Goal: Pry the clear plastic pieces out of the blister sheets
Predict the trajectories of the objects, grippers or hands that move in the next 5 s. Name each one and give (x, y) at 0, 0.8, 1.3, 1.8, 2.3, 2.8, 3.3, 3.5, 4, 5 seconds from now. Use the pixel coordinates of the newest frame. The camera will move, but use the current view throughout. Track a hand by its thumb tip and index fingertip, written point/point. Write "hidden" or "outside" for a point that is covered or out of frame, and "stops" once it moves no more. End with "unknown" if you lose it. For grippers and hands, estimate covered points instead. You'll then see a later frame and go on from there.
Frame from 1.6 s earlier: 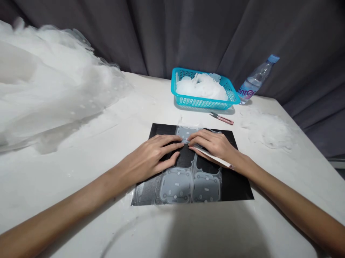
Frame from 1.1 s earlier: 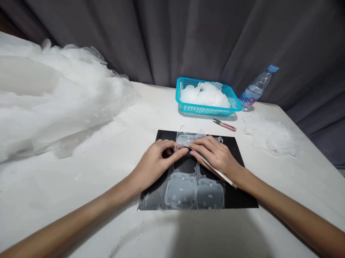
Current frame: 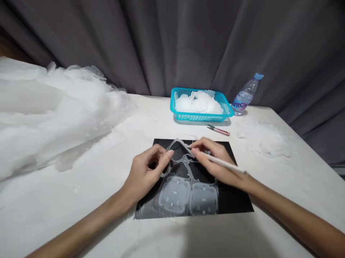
flat white craft knife: (222, 163) (188, 159) (189, 149) (192, 144) (195, 161) (192, 160) (201, 145) (205, 150) (201, 168) (199, 167)
clear rounded plastic piece: (179, 147) (174, 172) (181, 169) (189, 173) (175, 165) (171, 168) (173, 164) (175, 160) (176, 158) (176, 163)
left hand: (173, 152)/(168, 161) (178, 163)/(182, 165) (180, 167)/(186, 164) (182, 184)/(192, 181) (176, 162)/(176, 164) (181, 162)/(181, 163) (178, 160)/(178, 160) (176, 157)/(175, 158) (176, 159)/(176, 159) (179, 162)/(178, 160)
right hand: (194, 151)/(191, 151) (174, 157)/(178, 159) (180, 159)/(184, 162) (193, 150)/(195, 150) (190, 165)/(185, 161) (191, 164)/(186, 165) (200, 142)/(193, 140) (190, 151)/(189, 146) (188, 162)/(191, 162) (184, 164)/(185, 160)

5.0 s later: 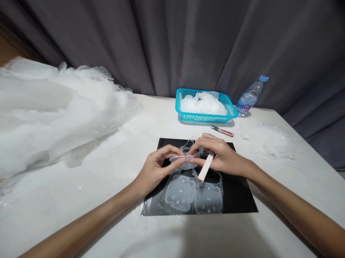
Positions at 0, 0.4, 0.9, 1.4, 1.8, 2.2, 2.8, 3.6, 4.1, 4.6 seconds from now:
flat white craft knife: (206, 166) (203, 169) (200, 166) (191, 167) (196, 159) (196, 160) (192, 165) (194, 164) (198, 166) (208, 155)
left hand: (186, 161)/(184, 159) (187, 162)/(185, 159) (185, 160)/(181, 158) (186, 166)/(191, 161) (184, 159)/(184, 160) (185, 160)/(185, 162) (188, 163)/(186, 157) (183, 157)/(178, 157) (186, 161)/(183, 164) (182, 155)/(177, 156)
right hand: (191, 163)/(192, 159) (191, 164)/(193, 162) (192, 159)/(197, 160) (189, 161)/(189, 166) (197, 153)/(190, 157) (198, 154)/(191, 158) (195, 158)/(192, 161) (195, 162)/(194, 163) (195, 159)/(195, 161) (196, 155)/(195, 155)

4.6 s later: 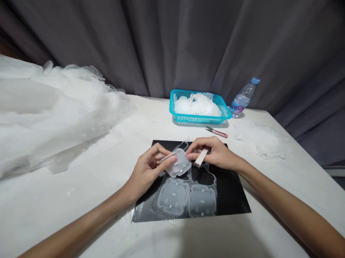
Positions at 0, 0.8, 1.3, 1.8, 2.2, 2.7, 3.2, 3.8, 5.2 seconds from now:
flat white craft knife: (201, 158) (231, 114) (235, 109) (250, 154) (240, 175) (245, 180) (238, 184) (236, 185) (234, 192)
clear plastic blister sheet: (189, 182) (189, 181) (186, 174) (187, 160) (188, 156) (191, 156) stops
clear rounded plastic piece: (177, 163) (209, 120) (216, 110) hidden hidden hidden hidden hidden hidden
clear rounded plastic piece: (203, 201) (203, 201) (201, 189) (199, 167) (201, 164) stops
left hand: (175, 158)/(169, 160) (189, 202)/(194, 170) (186, 188)/(191, 157) (188, 162)/(188, 142) (197, 203)/(206, 184) (196, 204)/(208, 182) (197, 199)/(209, 182) (197, 200)/(208, 182) (195, 193)/(207, 182)
right hand: (189, 158)/(188, 157) (217, 114)/(217, 116) (225, 106)/(223, 108) (243, 143)/(218, 148) (214, 171)/(211, 170) (218, 178)/(215, 180) (213, 183)/(209, 184) (213, 183)/(209, 184) (212, 183)/(205, 176)

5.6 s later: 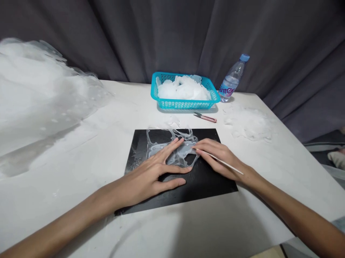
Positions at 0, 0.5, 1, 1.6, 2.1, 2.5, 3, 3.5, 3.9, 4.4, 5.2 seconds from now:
flat white craft knife: (221, 161) (227, 147) (231, 184) (215, 180) (202, 179) (216, 169) (206, 180) (214, 179) (215, 164) (213, 172) (210, 176)
clear plastic blister sheet: (174, 145) (174, 146) (167, 144) (167, 142) (169, 144) (169, 143) (170, 144) (168, 145) (170, 145) (172, 144) (176, 143)
clear rounded plastic piece: (186, 150) (189, 141) (180, 153) (180, 156) (181, 159) (181, 159) (181, 163) (178, 163) stops
left hand: (182, 184)/(192, 169) (179, 175)/(187, 165) (188, 151)/(187, 162) (189, 156)/(186, 156) (195, 163)/(187, 162) (194, 164)/(187, 160) (193, 164)/(186, 171) (194, 165)/(187, 167) (194, 170)/(185, 172) (188, 166)/(180, 169) (190, 170)/(179, 164)
right hand: (199, 154)/(191, 154) (202, 139)/(195, 141) (204, 166)/(188, 161) (191, 165)/(191, 169) (197, 161)/(198, 167) (196, 164)/(193, 164) (197, 163)/(196, 168) (195, 165)/(195, 168) (203, 155)/(200, 153) (193, 167)/(195, 168) (193, 171)/(196, 172)

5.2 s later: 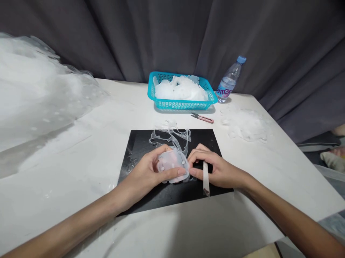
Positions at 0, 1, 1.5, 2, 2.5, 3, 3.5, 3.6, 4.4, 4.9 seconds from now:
flat white craft knife: (206, 178) (202, 178) (200, 181) (202, 181) (205, 179) (202, 196) (200, 198) (202, 200) (195, 200) (211, 187)
clear plastic blister sheet: (172, 145) (173, 145) (174, 145) (174, 144) (174, 154) (179, 157) (181, 154) (182, 153) (184, 155) (186, 158)
clear rounded plastic piece: (173, 166) (173, 166) (173, 166) (174, 167) (172, 178) (169, 176) (167, 174) (167, 176) (170, 174) (169, 174)
left hand: (186, 172)/(175, 166) (187, 171)/(177, 166) (187, 171)/(180, 166) (187, 172)/(177, 169) (182, 179)/(178, 180) (173, 181)/(171, 186) (172, 178)/(172, 177) (173, 177)/(173, 177) (182, 178)/(167, 188) (176, 166)/(169, 168)
right hand: (189, 172)/(192, 174) (188, 173)/(190, 172) (190, 171)/(192, 172) (191, 172)/(193, 174) (188, 165)/(178, 164) (186, 175)/(185, 177) (188, 173)/(180, 171) (189, 175)/(180, 174) (188, 173)/(190, 180) (199, 166)/(194, 165)

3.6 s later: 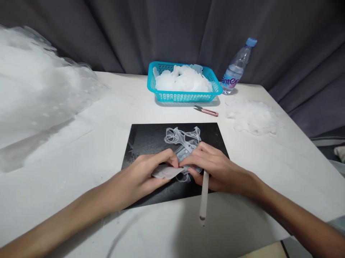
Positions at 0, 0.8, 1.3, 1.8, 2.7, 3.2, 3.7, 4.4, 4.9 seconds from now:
flat white craft knife: (204, 196) (198, 195) (214, 182) (208, 198) (200, 186) (211, 186) (209, 195) (267, 113) (208, 159)
clear plastic blister sheet: (184, 148) (186, 149) (188, 152) (185, 149) (189, 145) (193, 154) (193, 149) (197, 154) (189, 153)
clear rounded plastic piece: (168, 171) (171, 169) (171, 169) (171, 173) (174, 169) (170, 161) (181, 163) (247, 111) hidden
left hand: (175, 172)/(174, 171) (184, 173)/(169, 183) (177, 161)/(170, 163) (175, 172)/(175, 174) (174, 152)/(168, 157) (173, 152)/(169, 151) (175, 158)/(169, 158) (183, 178)/(193, 163) (182, 175)/(187, 174)
right hand: (191, 170)/(182, 169) (190, 168)/(193, 175) (202, 161)/(196, 160) (190, 172)/(184, 171) (200, 159)/(198, 166) (190, 164)/(191, 152) (194, 160)/(194, 165) (256, 109)/(260, 109) (203, 143)/(201, 144)

